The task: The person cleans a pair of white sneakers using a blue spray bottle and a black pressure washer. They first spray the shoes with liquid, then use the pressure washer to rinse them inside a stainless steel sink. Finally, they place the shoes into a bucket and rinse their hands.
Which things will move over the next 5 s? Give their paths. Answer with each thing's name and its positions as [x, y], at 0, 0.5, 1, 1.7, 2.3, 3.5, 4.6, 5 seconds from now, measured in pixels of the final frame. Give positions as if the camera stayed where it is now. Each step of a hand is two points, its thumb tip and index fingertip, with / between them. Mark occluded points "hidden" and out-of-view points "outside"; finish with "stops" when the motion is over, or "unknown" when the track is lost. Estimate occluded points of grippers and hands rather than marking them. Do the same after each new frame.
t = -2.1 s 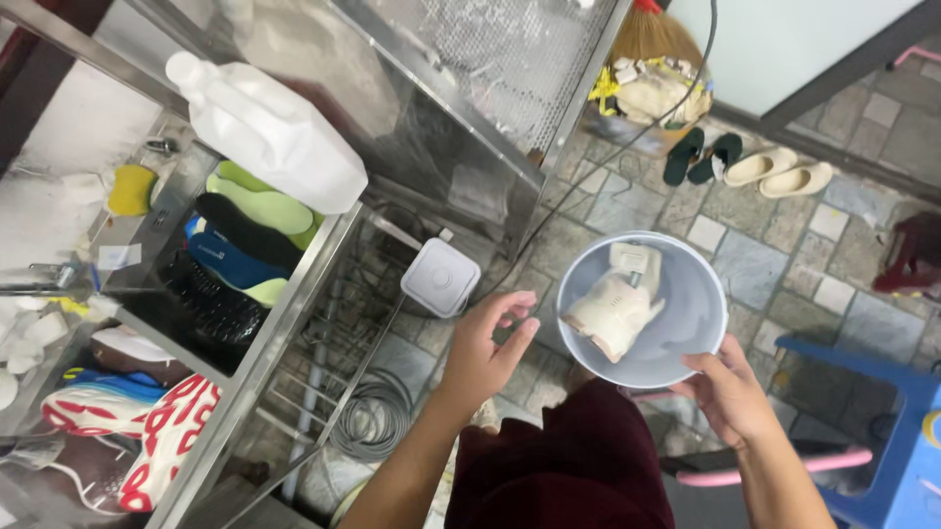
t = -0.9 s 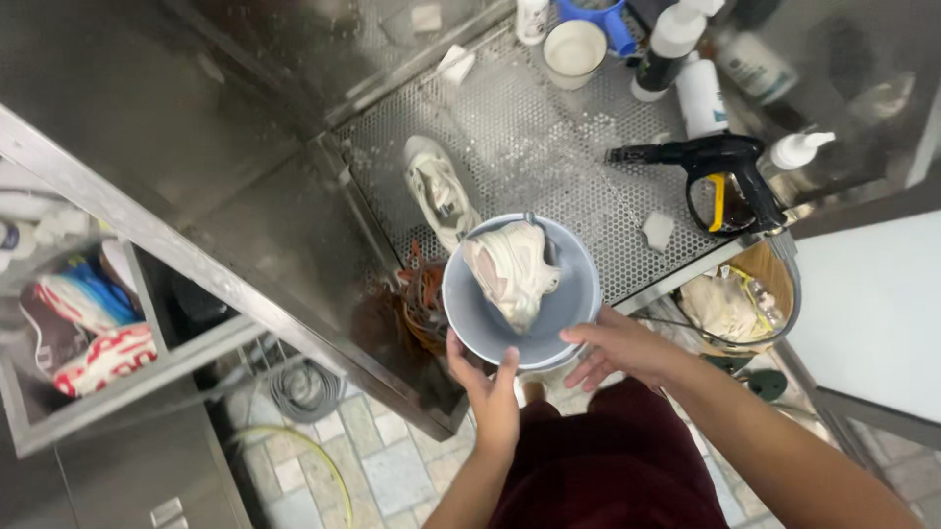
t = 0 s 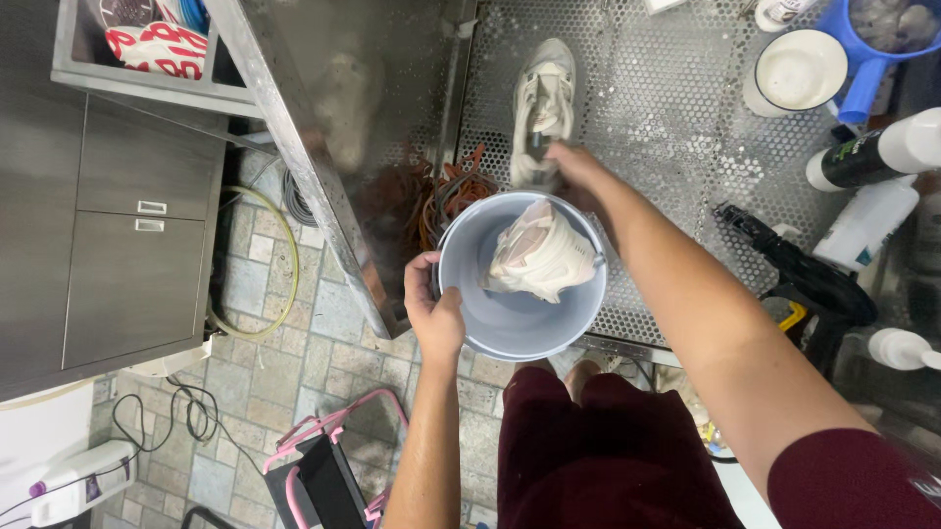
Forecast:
white sneaker: [543, 113] [669, 143] [650, 127] [667, 151] [665, 153] [684, 148] [678, 193] [682, 192]
black pressure washer gun: [804, 276] [804, 276] [804, 276] [789, 350] [777, 354] [850, 346] [840, 329] [821, 314]
left hand: [451, 293]/[438, 256] [644, 329]/[646, 304] [655, 175]/[643, 170] [639, 179]/[643, 168] [629, 183]/[638, 172] [662, 202]/[664, 166] [641, 249]/[670, 227] [643, 255]/[672, 231]
right hand: [546, 151]/[538, 156] [715, 257]/[747, 235] [793, 331]/[858, 303] [781, 387]/[774, 385] [761, 389]/[765, 398] [832, 389]/[813, 383] [819, 348]/[826, 373] [797, 329]/[810, 362]

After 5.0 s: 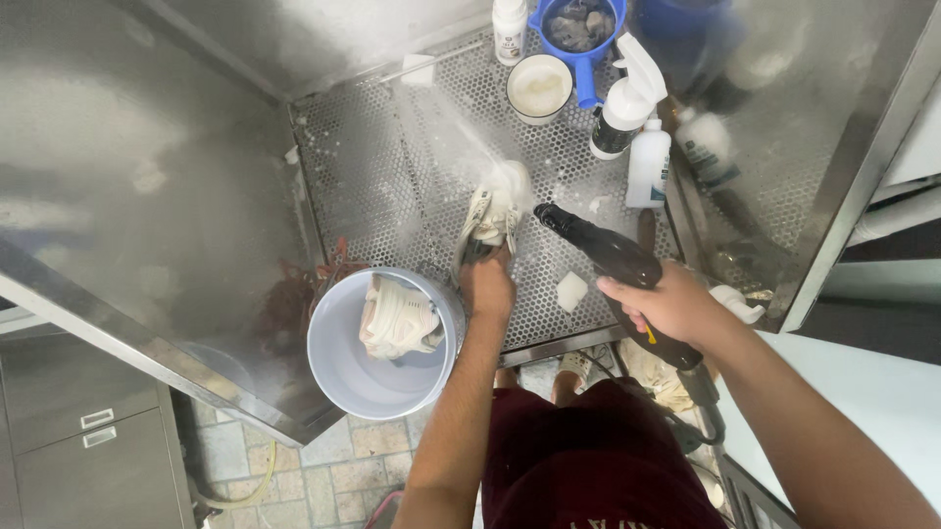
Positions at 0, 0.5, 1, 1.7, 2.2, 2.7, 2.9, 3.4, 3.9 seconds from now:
black pressure washer gun: [615, 264] [599, 256] [596, 248] [622, 255] [651, 296] [657, 302] [665, 303] [668, 315] [646, 319]
left hand: [498, 271]/[511, 243] [498, 268]/[509, 241] [499, 270]/[508, 247] [504, 254]/[495, 237] [487, 203]/[478, 222] [542, 208]/[501, 189] [552, 201]/[522, 176] [545, 207]/[546, 182] [491, 215]/[487, 207]
right hand: [599, 286]/[625, 306] [585, 281]/[611, 301] [582, 274]/[598, 289] [621, 316]/[615, 292] [650, 356]/[649, 328] [655, 356]/[654, 339] [661, 350]/[656, 339] [661, 353]/[662, 345] [644, 356]/[653, 364]

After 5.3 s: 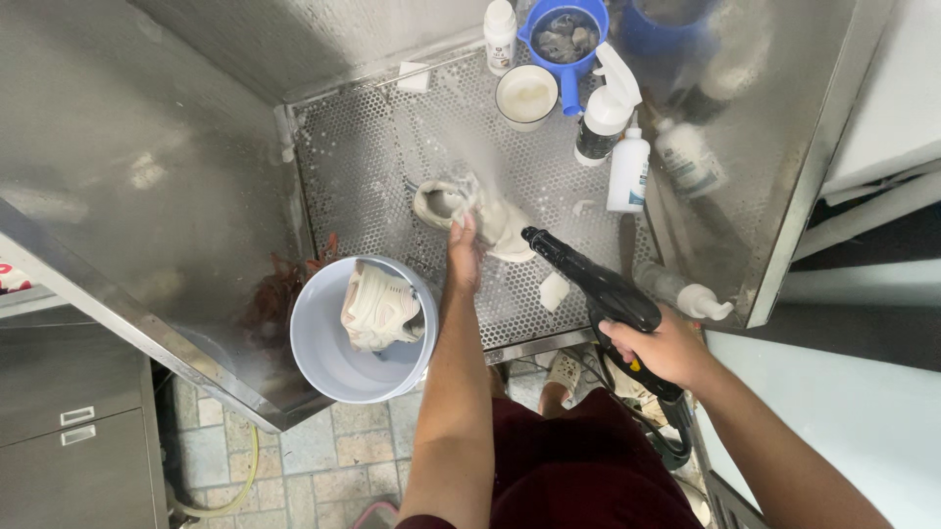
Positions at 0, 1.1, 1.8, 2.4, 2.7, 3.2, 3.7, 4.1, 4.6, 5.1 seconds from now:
black pressure washer gun: [607, 294] [599, 268] [583, 260] [591, 283] [590, 284] [579, 283] [572, 273] [574, 267] [595, 288] [596, 294]
left hand: [467, 213]/[474, 199] [469, 209]/[475, 196] [469, 211]/[475, 197] [465, 210]/[474, 199] [460, 209]/[471, 198] [438, 214]/[463, 202] [431, 217]/[466, 202] [446, 216]/[468, 200] [475, 221]/[473, 201] [448, 214]/[467, 198]
right hand: [604, 326]/[617, 339] [596, 301]/[610, 314] [580, 293]/[595, 302] [589, 317]/[602, 325] [588, 319]/[604, 329] [578, 318]/[588, 328] [570, 310]/[584, 321] [572, 305]/[577, 308] [592, 329]/[605, 337] [596, 333]/[607, 339]

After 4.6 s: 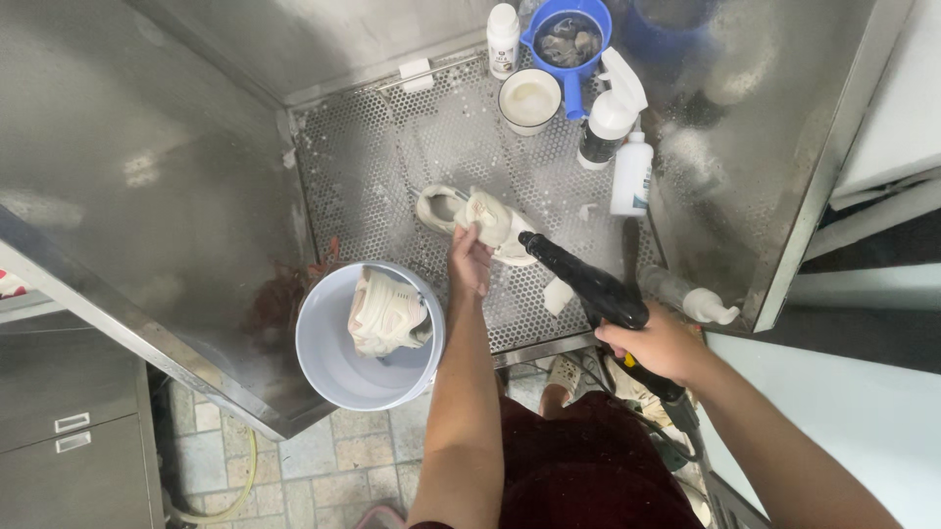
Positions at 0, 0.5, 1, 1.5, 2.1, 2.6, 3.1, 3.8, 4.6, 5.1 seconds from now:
white sneaker: [478, 222] [475, 221] [475, 220] [476, 220] [479, 221] [480, 222] [478, 224] [502, 221] [483, 197] [492, 206]
black pressure washer gun: [601, 292] [602, 299] [588, 291] [588, 282] [612, 292] [623, 311] [639, 309] [662, 328] [631, 340] [595, 348]
left hand: [478, 225]/[475, 205] [451, 218]/[470, 202] [432, 227]/[467, 202] [433, 226]/[464, 209] [480, 217]/[466, 196] [478, 220]/[473, 203] [512, 231]/[488, 218] [455, 210]/[442, 214] [486, 214]/[492, 209] [490, 235]/[505, 226]
right hand: [599, 333]/[611, 341] [602, 337]/[613, 343] [588, 330]/[602, 340] [587, 322]/[597, 328] [611, 335]/[617, 336] [627, 352]/[631, 355] [633, 357]/[637, 347] [660, 380]/[656, 362] [625, 380]/[629, 370] [587, 391]/[602, 360]

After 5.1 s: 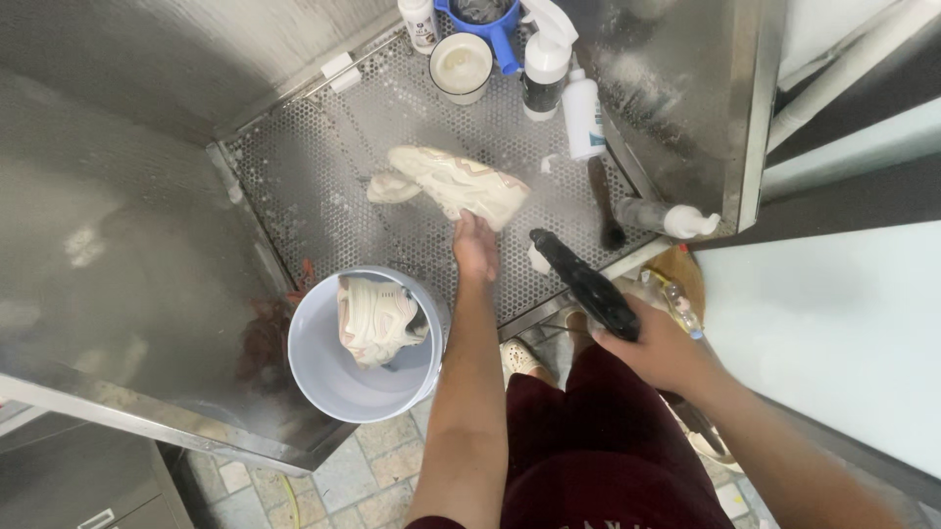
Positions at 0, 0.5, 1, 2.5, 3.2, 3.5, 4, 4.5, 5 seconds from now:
black pressure washer gun: [594, 292] [570, 265] [531, 234] [621, 249] [561, 254] [591, 259] [582, 252] [545, 210] [550, 211]
left hand: [463, 213]/[475, 201] [473, 215]/[466, 199] [483, 219]/[460, 199] [428, 220]/[450, 180] [473, 226]/[443, 219] [470, 214]/[453, 208] [473, 213]/[456, 205] [471, 214]/[456, 205] [467, 237]/[453, 228]
right hand: [598, 335]/[604, 302] [575, 302]/[584, 289] [539, 271]/[551, 263] [625, 298]/[623, 281] [576, 297]/[575, 274] [597, 301]/[607, 300] [589, 291]/[601, 294] [547, 243]/[560, 250] [557, 254]/[565, 252]

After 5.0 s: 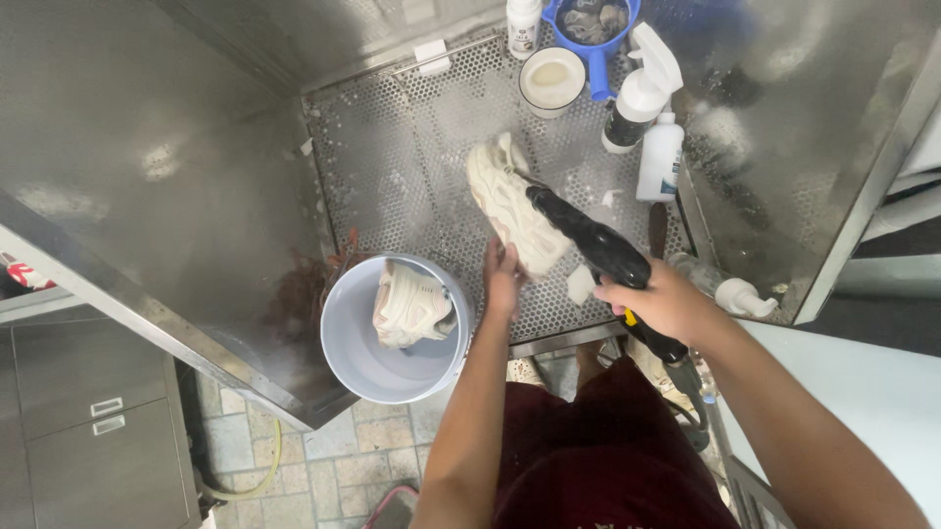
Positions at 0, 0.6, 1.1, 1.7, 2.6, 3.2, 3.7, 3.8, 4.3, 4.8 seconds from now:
white sneaker: [516, 206] [504, 226] [511, 226] [507, 229] [506, 226] [521, 215] stops
black pressure washer gun: [603, 248] [644, 287] [591, 274] [581, 248] [591, 231] [626, 258] [627, 258] [638, 255] [631, 241] [636, 239]
left hand: [510, 246]/[498, 232] [509, 249]/[473, 224] [512, 243]/[492, 201] [496, 205]/[482, 193] [524, 243]/[502, 207] [478, 183]/[458, 179] [479, 160]/[473, 159] [480, 155]/[480, 149] [456, 165]/[476, 148] [453, 165]/[476, 147]
right hand: [598, 292]/[606, 292] [641, 330]/[645, 324] [599, 311]/[609, 311] [590, 281]/[590, 281] [592, 250]/[594, 256] [635, 302]/[634, 300] [628, 303]/[638, 304] [634, 299]/[643, 304] [629, 283]/[636, 292] [634, 283]/[638, 289]

